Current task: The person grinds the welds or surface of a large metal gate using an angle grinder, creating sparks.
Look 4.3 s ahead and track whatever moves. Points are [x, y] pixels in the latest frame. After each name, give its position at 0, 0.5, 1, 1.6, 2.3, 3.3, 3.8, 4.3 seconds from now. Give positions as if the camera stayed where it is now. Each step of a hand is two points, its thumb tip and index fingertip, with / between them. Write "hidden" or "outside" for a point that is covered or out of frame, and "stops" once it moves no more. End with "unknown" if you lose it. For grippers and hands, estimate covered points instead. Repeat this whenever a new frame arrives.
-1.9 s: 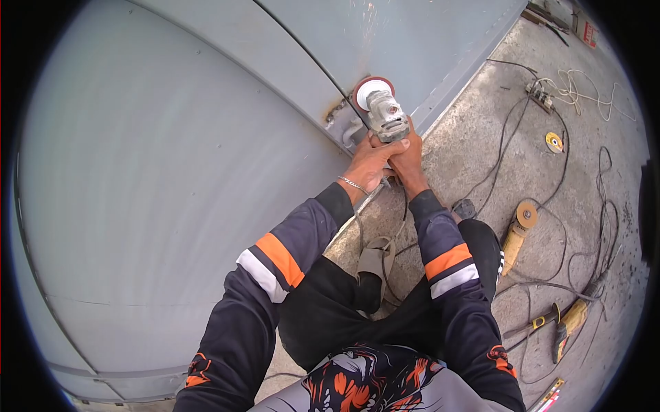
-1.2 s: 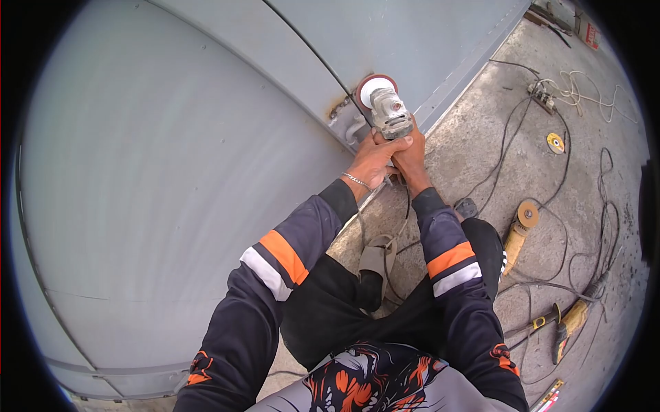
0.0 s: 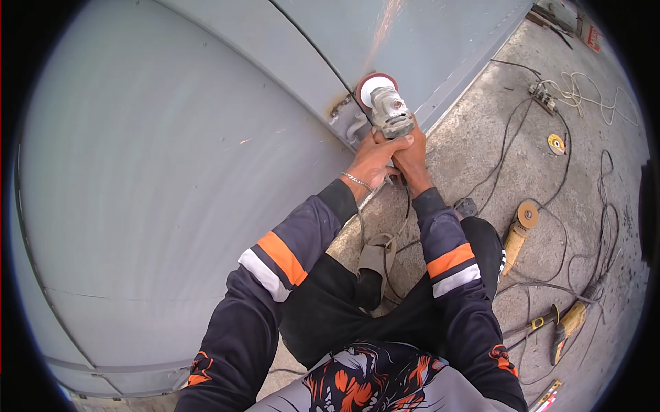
grey angle grinder with red-rimmed white disc: [392, 116] [393, 115] [393, 113] [393, 113] [350, 179] [332, 164] [366, 156] [470, 146]
grey metal drop bolt with bent handle: [355, 132] [355, 132] [355, 132] [355, 132] [355, 132] [355, 132] [360, 143] [366, 155]
left hand: [410, 137]/[395, 124] [412, 136]/[397, 124] [412, 136]/[397, 124] [411, 134]/[398, 123] [376, 223]/[346, 191] [347, 207]/[315, 177] [348, 191]/[334, 171] [365, 128]/[359, 135]
right hand: [375, 131]/[395, 117] [377, 128]/[396, 114] [377, 128]/[397, 113] [377, 127]/[399, 113] [329, 191]/[334, 191] [310, 169]/[312, 181] [347, 154]/[348, 159] [457, 133]/[457, 135]

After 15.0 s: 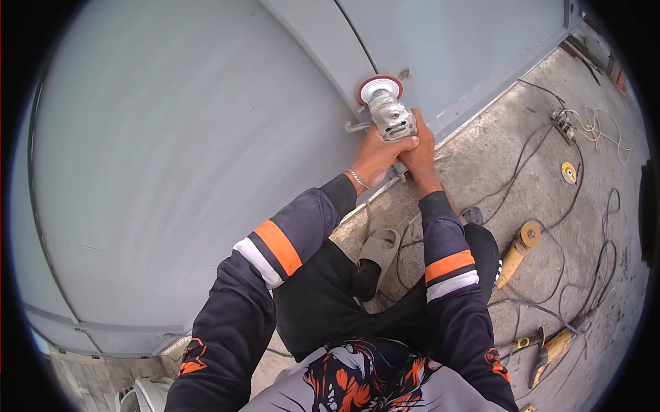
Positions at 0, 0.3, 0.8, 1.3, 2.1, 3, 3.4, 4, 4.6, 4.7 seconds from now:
left hand: [416, 140]/[404, 120] [417, 136]/[403, 117] [419, 134]/[397, 109] [419, 135]/[397, 110] [420, 135]/[397, 108] [419, 135]/[400, 110] stops

